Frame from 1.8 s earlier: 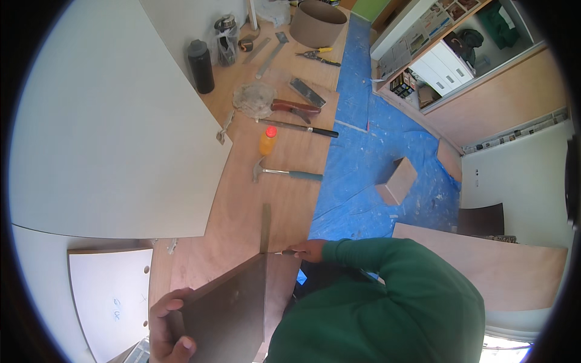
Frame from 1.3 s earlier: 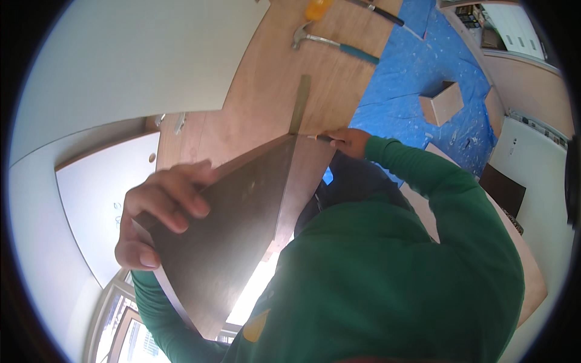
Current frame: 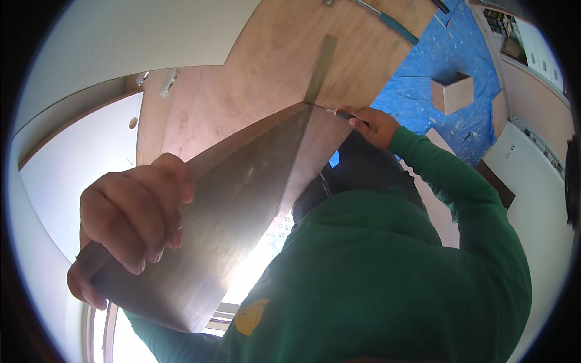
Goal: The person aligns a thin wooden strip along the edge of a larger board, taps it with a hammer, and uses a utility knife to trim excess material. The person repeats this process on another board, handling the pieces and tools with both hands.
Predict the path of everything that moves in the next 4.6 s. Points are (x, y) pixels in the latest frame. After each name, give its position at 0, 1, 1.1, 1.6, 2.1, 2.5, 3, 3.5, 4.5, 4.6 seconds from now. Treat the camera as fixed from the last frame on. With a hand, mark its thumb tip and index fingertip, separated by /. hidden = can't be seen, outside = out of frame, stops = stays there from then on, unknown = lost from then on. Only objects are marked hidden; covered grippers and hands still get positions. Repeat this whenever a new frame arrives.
wood-veneered cabinet door with white back: (227, 209) (214, 197) (212, 197) (214, 191) (223, 189) (222, 180) (223, 180) (223, 176) (229, 171) (233, 168)
black and orange utility knife: (345, 114) (354, 116) (359, 116) (349, 115) (345, 113) (353, 115) (356, 117) (354, 115) (358, 122) (358, 122)
left hand: (103, 318)/(134, 273) (103, 311)/(125, 265) (104, 311)/(124, 262) (109, 320)/(125, 271) (126, 316)/(134, 275) (119, 315)/(132, 274) (124, 322)/(133, 278) (124, 319)/(135, 275) (114, 309)/(133, 264) (111, 302)/(133, 258)
right hand: (354, 122)/(344, 108) (364, 125)/(354, 110) (367, 125)/(358, 110) (353, 122)/(346, 112) (347, 117)/(342, 110) (356, 121)/(350, 112) (359, 122)/(353, 117) (358, 121)/(353, 115) (361, 128)/(354, 120) (362, 128)/(356, 119)

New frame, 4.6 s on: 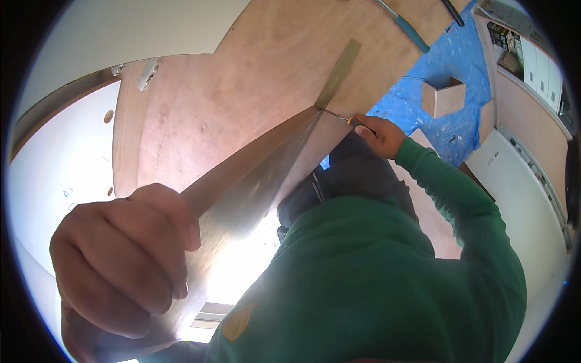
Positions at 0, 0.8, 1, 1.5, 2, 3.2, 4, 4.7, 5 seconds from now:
wood-veneered cabinet door with white back: (236, 201) (316, 196) (329, 188) (342, 178) (327, 168) (336, 171) (337, 166) (351, 184) (355, 190)
black and orange utility knife: (355, 123) (355, 127) (358, 130) (357, 129) (357, 129) (364, 132) (362, 130) stops
left hand: outside/(134, 324) outside/(231, 357) outside outside/(303, 358) outside/(286, 357) outside/(305, 355) outside/(313, 358) outside outside
right hand: (359, 130)/(352, 119) (356, 132)/(359, 137) (360, 134)/(364, 142) stops

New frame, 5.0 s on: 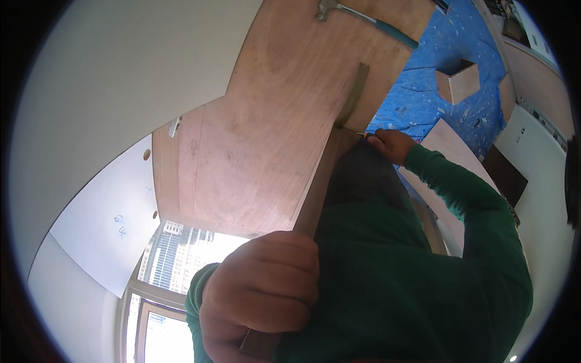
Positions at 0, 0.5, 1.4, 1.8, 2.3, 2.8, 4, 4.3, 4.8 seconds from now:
wood-veneered cabinet door with white back: (311, 201) (312, 197) (361, 290) (375, 316) (374, 315) (338, 288) (315, 269) (303, 280) (213, 349)
black and orange utility knife: (369, 135) (397, 125) (429, 111) (444, 43) hidden (374, 41) (387, 81) stops
short strip of wood edge banding: (355, 94) (355, 94) (419, 118) (422, 62) hidden hidden hidden hidden hidden
left hand: outside/(287, 322) (263, 362)/(280, 316) (306, 355)/(327, 297) (361, 340)/(360, 284) (375, 326)/(345, 289) (322, 321)/(292, 327) outside outside outside
right hand: (370, 139)/(380, 144) (388, 133)/(392, 136) (411, 115)/(412, 106) (411, 50)/(413, 44) unknown

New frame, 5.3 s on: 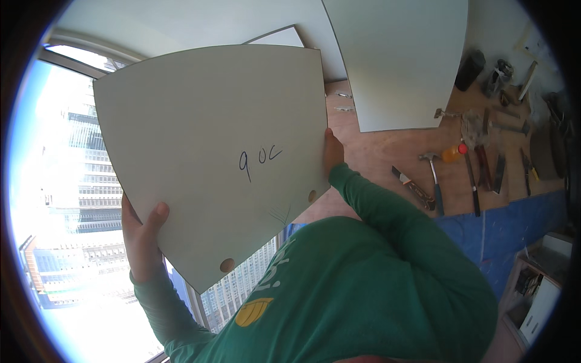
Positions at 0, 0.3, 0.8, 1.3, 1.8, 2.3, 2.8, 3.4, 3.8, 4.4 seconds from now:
wood-veneered cabinet door with white back: (222, 150) (223, 161) (299, 203) (328, 210) (321, 196) (324, 193) (331, 195) (341, 187) (331, 182) (282, 186)
claw hammer with teal grip: (436, 181) (436, 181) (436, 181) (436, 181) (436, 181) (436, 181) (436, 181) (434, 177) (437, 172) (456, 184)
left hand: (163, 203)/(149, 181) (179, 228)/(159, 204) (245, 241)/(239, 227) (273, 214)/(281, 203) (285, 210)/(277, 188) (287, 206)/(278, 182) (283, 202)/(279, 184) (283, 185)/(281, 182) (295, 195)/(293, 169) (230, 194)/(228, 177)
right hand: (328, 128)/(314, 137) (324, 144)/(306, 156) (370, 179)/(345, 191) (377, 179)/(376, 186) (378, 193)/(369, 179) (377, 196)/(370, 179) (374, 196)/(367, 182) (431, 182)/(439, 182) (435, 177)/(438, 176) (437, 176)/(448, 138)

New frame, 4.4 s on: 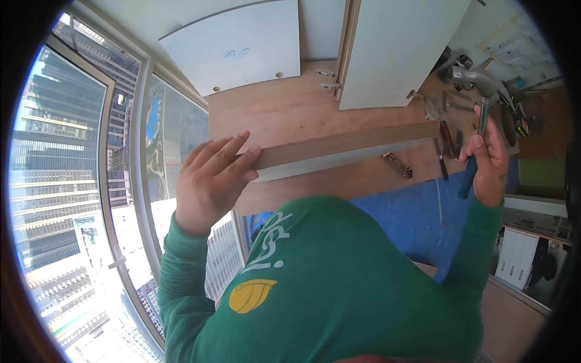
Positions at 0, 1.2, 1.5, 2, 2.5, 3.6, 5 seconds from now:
wood-veneered cabinet door with white back: (336, 152) (304, 162) (308, 158) (303, 162) (309, 162) (313, 157) (293, 167)
claw hammer with teal grip: (478, 141) (217, 185) (198, 181) (205, 190) (213, 194) (214, 198) (334, 168)
left hand: (254, 173)/(255, 148) (252, 190)/(234, 170) (252, 188)/(232, 172) (255, 189)/(231, 180) (256, 184)/(237, 165) (256, 174)/(222, 133) (247, 172)/(251, 162)
right hand: (473, 134)/(471, 109) (297, 217)/(231, 176) (282, 213)/(211, 171) (288, 219)/(220, 178) (287, 218)/(233, 180) (289, 223)/(229, 182) (367, 207)/(357, 160)

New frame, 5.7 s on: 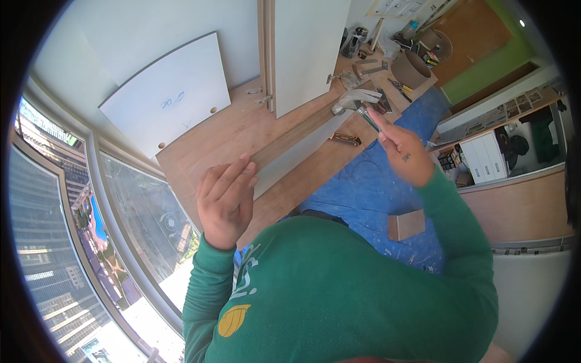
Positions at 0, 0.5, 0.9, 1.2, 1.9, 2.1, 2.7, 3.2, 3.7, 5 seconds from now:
wood-veneered cabinet door with white back: (295, 145) (292, 146) (299, 140) (301, 138) (303, 139) (303, 140) (305, 141) (301, 140) (301, 144) (273, 155)
claw hammer with teal grip: (365, 114) (346, 123) (370, 104) (388, 92) (398, 94) (403, 80) (398, 82) (384, 90) (370, 100) (313, 125)
left hand: (250, 180)/(251, 167) (249, 180)/(250, 167) (249, 179)/(250, 166) (248, 180)/(249, 168) (248, 181)/(249, 170) (249, 182)/(250, 171) (250, 182)/(251, 171) (249, 181)/(249, 170) (250, 183)/(251, 172) (252, 175)/(235, 158)
right hand: (385, 129)/(373, 102) (374, 137)/(354, 109) (388, 125)/(373, 100) (399, 114)/(388, 89) (405, 110)/(398, 89) (407, 96)/(402, 78) (404, 96)/(396, 77) (395, 108)/(385, 88) (385, 116)/(371, 90) (340, 142)/(316, 120)

